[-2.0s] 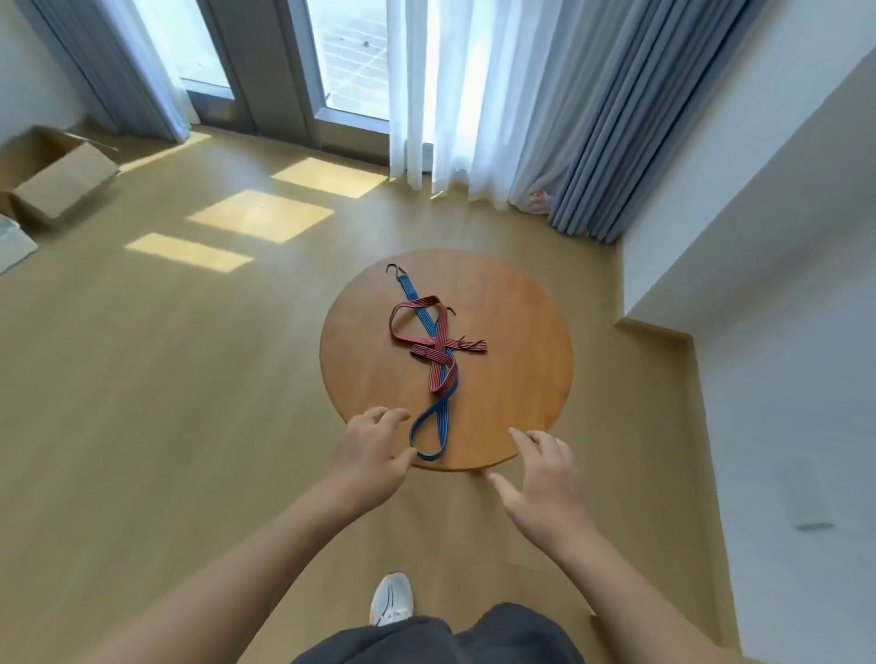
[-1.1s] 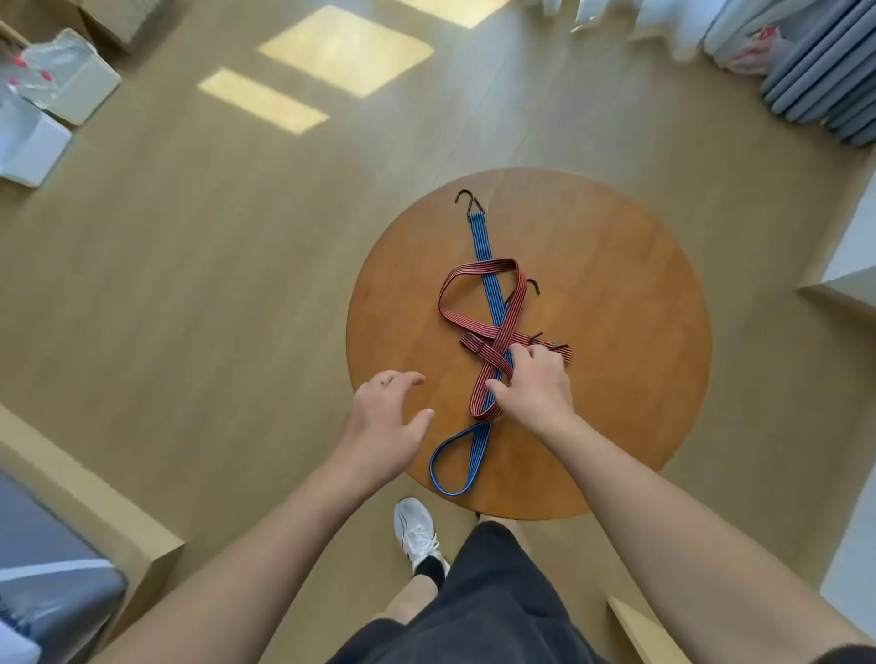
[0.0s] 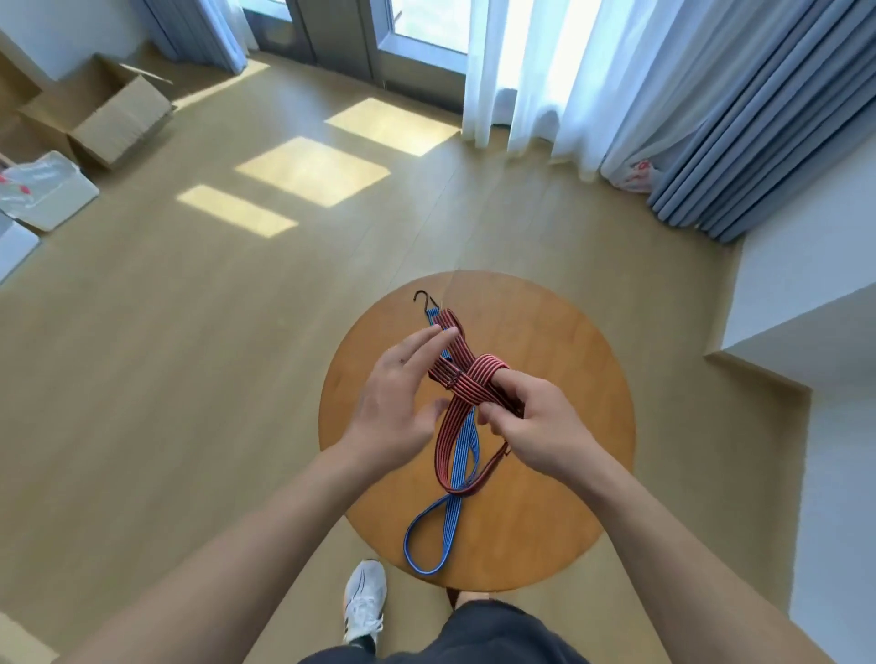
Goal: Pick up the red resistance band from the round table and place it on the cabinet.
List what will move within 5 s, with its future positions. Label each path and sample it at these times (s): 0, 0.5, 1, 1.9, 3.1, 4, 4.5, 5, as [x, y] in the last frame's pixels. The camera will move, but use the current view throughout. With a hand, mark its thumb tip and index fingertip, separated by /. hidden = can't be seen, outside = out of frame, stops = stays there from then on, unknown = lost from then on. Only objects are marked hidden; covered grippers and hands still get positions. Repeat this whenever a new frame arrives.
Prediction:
red striped resistance band: [468, 390] [419, 348] [465, 620] hidden hidden hidden hidden hidden
left hand: [444, 398]/[454, 331] [385, 268]/[369, 313] [333, 321]/[348, 322] unknown
right hand: [483, 407]/[476, 408] [508, 437]/[519, 396] outside/[610, 654] unknown

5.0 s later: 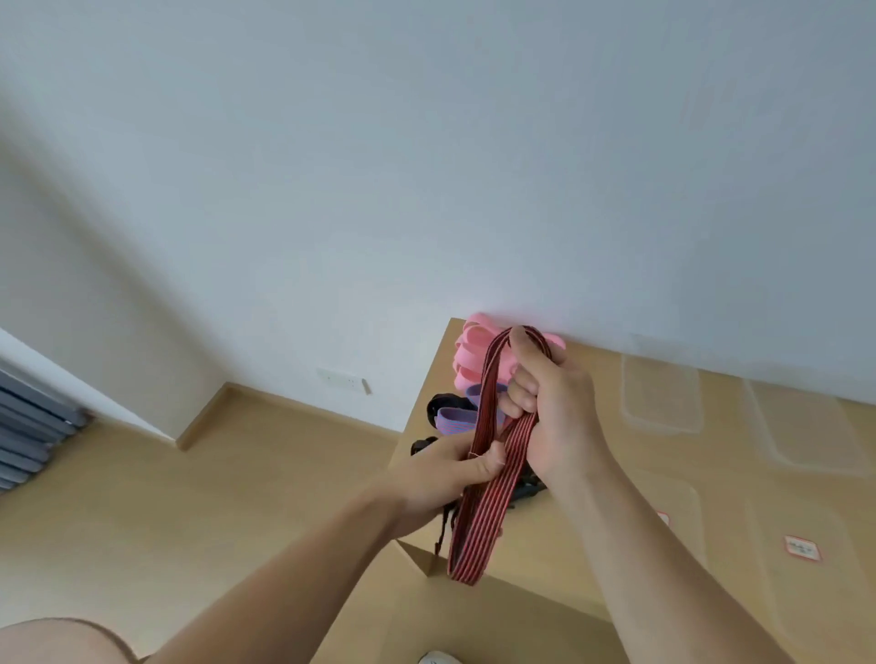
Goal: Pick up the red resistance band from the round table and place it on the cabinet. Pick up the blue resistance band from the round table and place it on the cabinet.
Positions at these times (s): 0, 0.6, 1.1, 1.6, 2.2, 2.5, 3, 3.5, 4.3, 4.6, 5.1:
red striped resistance band: [495, 459] [520, 388] [482, 424] [500, 426] stops
left hand: [518, 455]/[528, 458] [489, 388]/[490, 369] [445, 441]/[432, 395] outside outside outside outside outside outside unknown
right hand: [510, 331]/[534, 367] [560, 401]/[552, 382] [484, 445]/[492, 406] outside/[122, 648] outside outside outside outside outside unknown

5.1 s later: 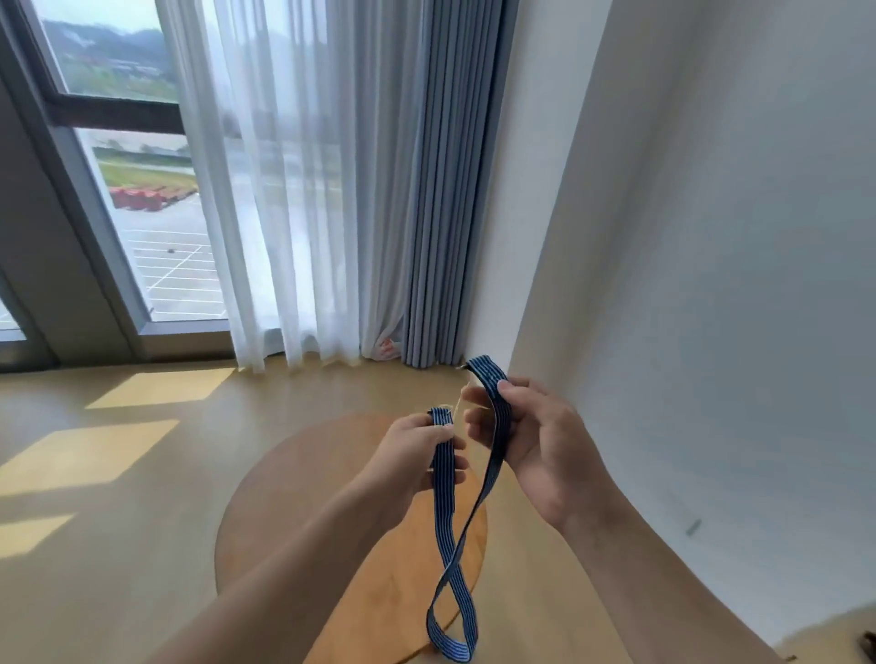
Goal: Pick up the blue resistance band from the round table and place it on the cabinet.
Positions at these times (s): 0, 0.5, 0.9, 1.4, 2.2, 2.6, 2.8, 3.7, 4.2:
blue striped resistance band: [458, 500] [655, 494] [722, 525] outside outside outside outside outside outside
left hand: [449, 433]/[458, 434] [660, 416]/[670, 427] [659, 375]/[669, 388] outside outside outside outside outside outside
right hand: [499, 387]/[477, 385] [653, 444]/[679, 442] [732, 571]/[744, 577] outside outside outside outside outside outside

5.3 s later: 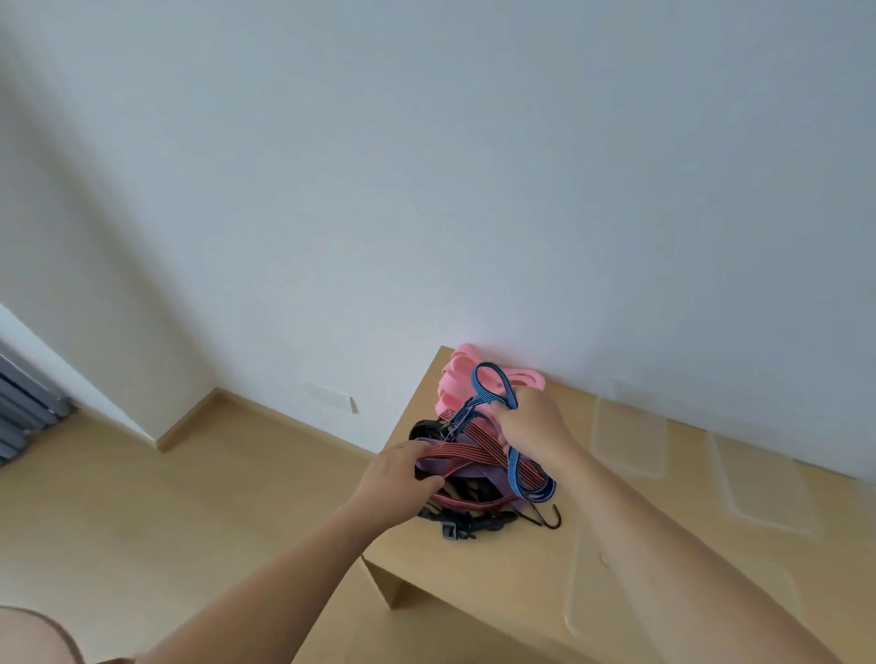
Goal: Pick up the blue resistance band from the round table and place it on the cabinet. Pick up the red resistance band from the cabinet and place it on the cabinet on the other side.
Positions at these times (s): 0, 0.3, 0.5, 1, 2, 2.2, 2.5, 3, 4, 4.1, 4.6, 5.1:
blue striped resistance band: [501, 422] [488, 437] [478, 428] [470, 394] [486, 440] [500, 410] [588, 441] outside outside outside outside outside
left hand: [441, 473]/[445, 449] [439, 474]/[440, 445] [425, 453]/[419, 433] [452, 423]/[460, 384] [377, 415]/[411, 398] [407, 391]/[428, 360] [555, 471]/[567, 424] outside outside outside outside [789, 662]/[749, 614]
right hand: [492, 402]/[492, 414] [480, 416]/[471, 425] [464, 406]/[454, 415] [448, 373]/[442, 382] [484, 434]/[475, 426] [495, 396]/[480, 408] [563, 413]/[554, 428] outside outside outside outside outside/[856, 617]

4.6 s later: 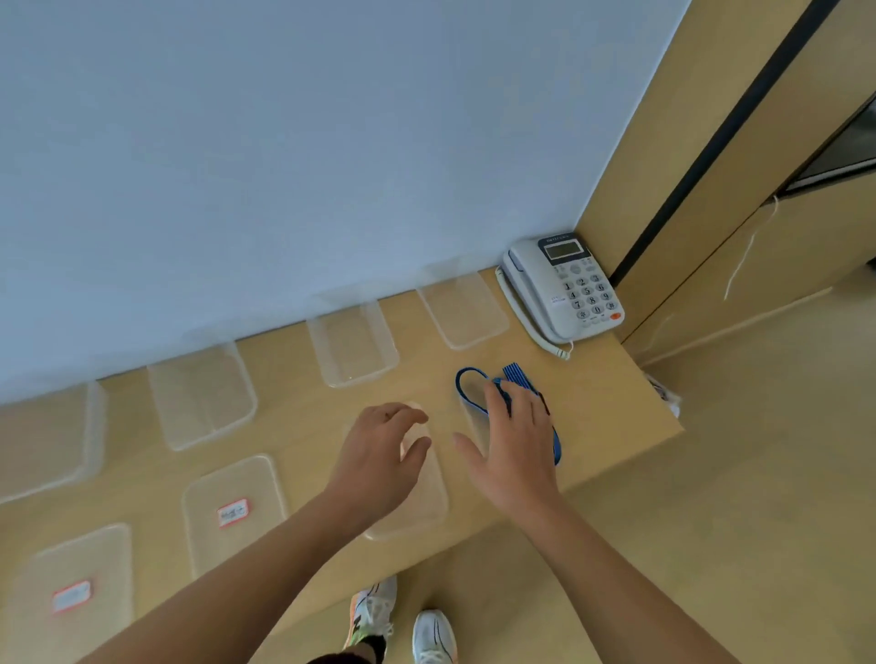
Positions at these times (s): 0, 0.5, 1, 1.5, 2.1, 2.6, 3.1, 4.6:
left hand: [422, 445]/[424, 426] [133, 630]/[116, 597] outside outside outside outside outside outside
right hand: [454, 431]/[487, 385] [221, 576]/[227, 505] outside outside outside outside outside outside

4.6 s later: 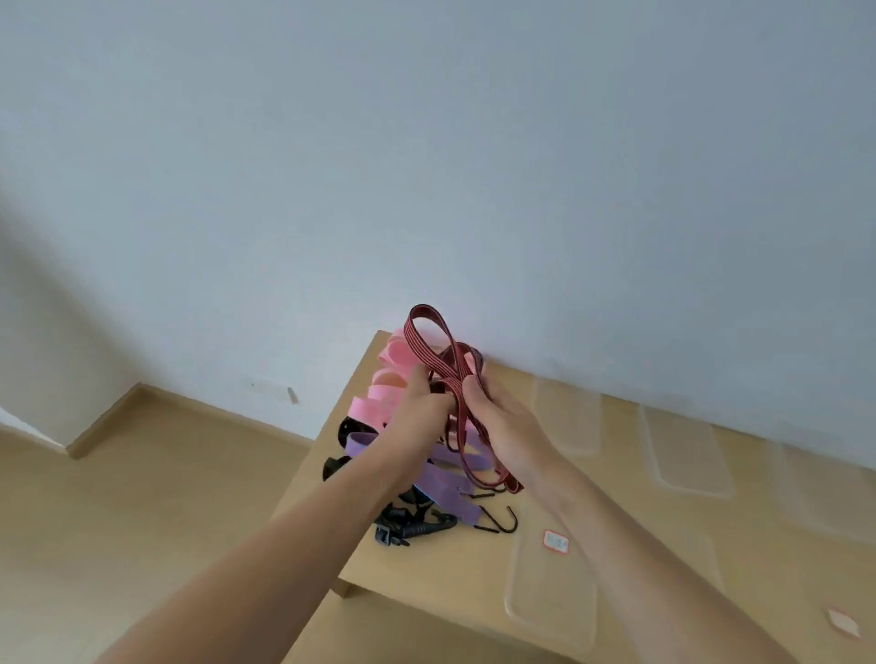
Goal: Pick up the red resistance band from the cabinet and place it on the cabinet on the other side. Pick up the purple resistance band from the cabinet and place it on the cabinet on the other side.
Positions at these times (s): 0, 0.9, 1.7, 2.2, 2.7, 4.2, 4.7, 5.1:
red striped resistance band: [454, 383] outside outside outside stops
purple resistance band: [438, 479] [438, 479] [438, 479] [438, 479] [438, 479] [465, 394] [535, 376] [648, 436]
left hand: [453, 409]/[458, 367] outside outside [796, 604]/[779, 560] [514, 530]/[500, 501] [397, 435]/[404, 416] [555, 419]/[538, 387] [697, 529]/[686, 507]
right hand: [462, 375]/[443, 380] outside outside [830, 614]/[869, 581] [540, 532]/[565, 485] [461, 393]/[448, 386] [531, 376]/[530, 378] [666, 430]/[677, 446]

